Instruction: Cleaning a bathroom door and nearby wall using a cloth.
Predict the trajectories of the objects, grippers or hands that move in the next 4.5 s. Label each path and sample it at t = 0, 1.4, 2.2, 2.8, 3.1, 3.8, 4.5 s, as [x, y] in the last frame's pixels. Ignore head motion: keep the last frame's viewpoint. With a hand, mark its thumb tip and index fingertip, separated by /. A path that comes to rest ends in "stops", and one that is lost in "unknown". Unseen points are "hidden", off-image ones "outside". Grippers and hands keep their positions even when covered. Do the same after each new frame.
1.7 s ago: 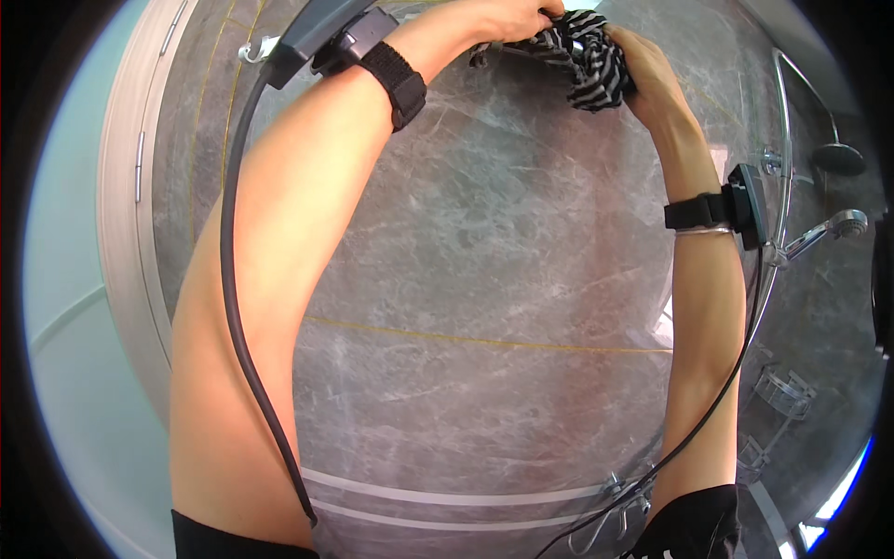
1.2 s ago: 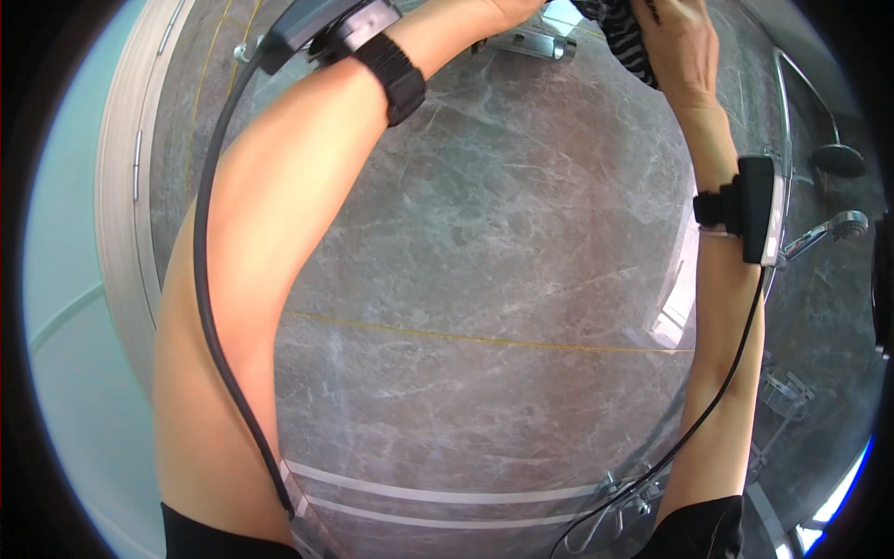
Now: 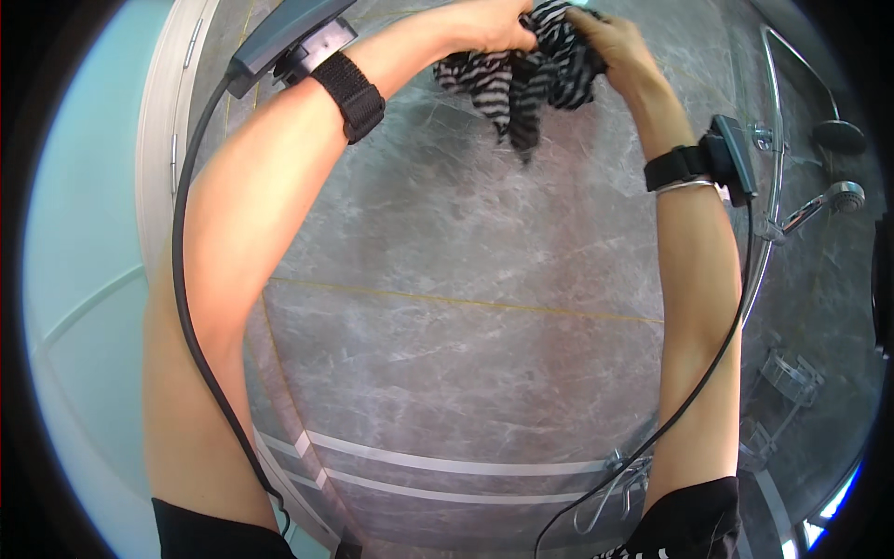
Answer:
black and gray striped cloth: [524, 73] [498, 60] [472, 72] [480, 102] [476, 68] [461, 50] [422, 85]
left hand: [524, 36]/[518, 25] [513, 13]/[503, 11] [512, 17]/[506, 28] [518, 36]/[519, 19] [499, 13]/[507, 3] outside [426, 26]/[435, 19]
right hand: [556, 8]/[553, 14] [561, 20]/[570, 1] [533, 42]/[541, 51] [547, 44]/[547, 56] [542, 21]/[544, 7] [524, 7]/[528, 6] [488, 32]/[497, 35]

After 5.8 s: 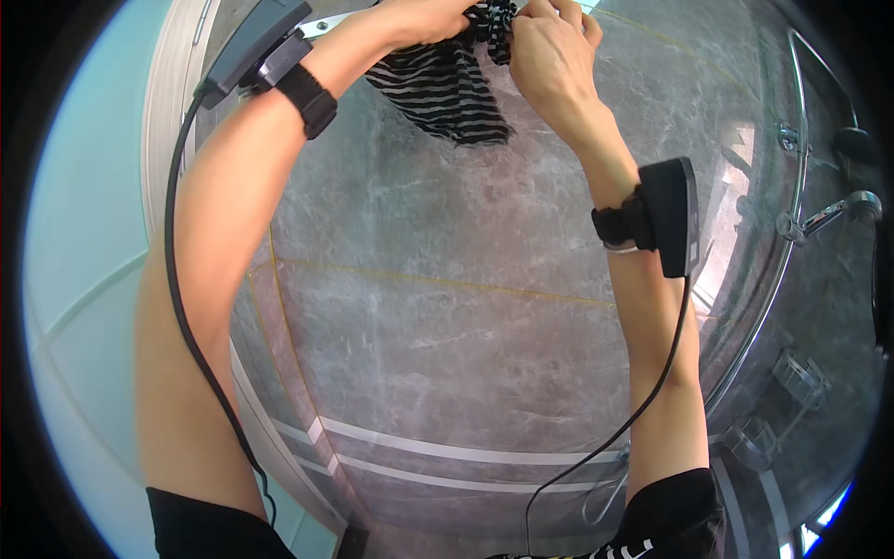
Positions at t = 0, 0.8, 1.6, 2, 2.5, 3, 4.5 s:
black and gray striped cloth: [450, 81] [325, 32] [342, 64] [399, 72] [403, 74] [404, 55] [355, 119]
left hand: [457, 14]/[462, 8] outside [316, 22]/[315, 11] outside [394, 1]/outside outside [323, 80]/[316, 67]
right hand: [520, 39]/[518, 32] outside outside [454, 11]/[456, 9] [440, 11]/[450, 15] outside [323, 27]/[322, 22]

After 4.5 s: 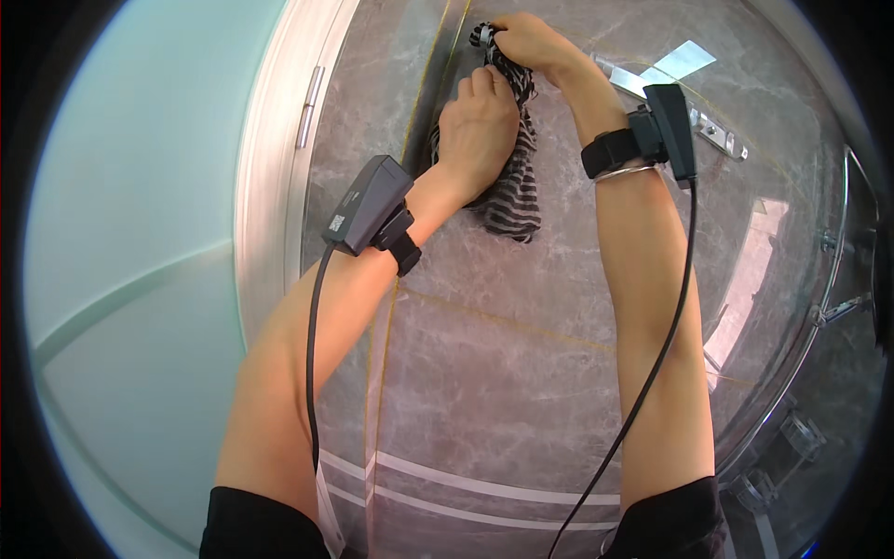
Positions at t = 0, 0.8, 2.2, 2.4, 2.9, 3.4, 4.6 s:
black and gray striped cloth: [514, 154] [513, 166] [590, 158] [585, 160] [605, 170] [609, 169] [602, 173]
left hand: [498, 101]/[492, 83] [498, 99]/[496, 86] [583, 123]/[575, 67] [570, 114]/[571, 71] [595, 139]/[601, 114] [592, 127]/[590, 99] [586, 128]/[594, 102]
right hand: [499, 40]/[488, 33] [508, 37]/[506, 30] [586, 43]/[588, 48] [606, 56]/[605, 53] [616, 72]/[608, 63] [601, 73]/[594, 81] [614, 80]/[605, 82]

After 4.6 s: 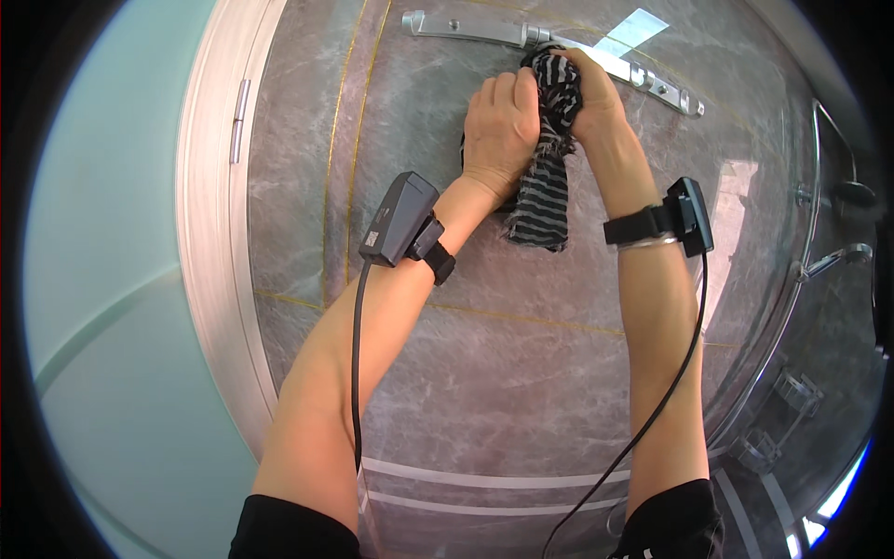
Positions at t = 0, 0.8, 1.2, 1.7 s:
left hand: [525, 102]/[531, 74] [527, 107]/[530, 79] [538, 111]/[534, 74] [545, 124]/[546, 88]
right hand: [553, 50]/[544, 53] [562, 43]/[578, 29] [534, 36]/[532, 19] [559, 53]/[559, 33]

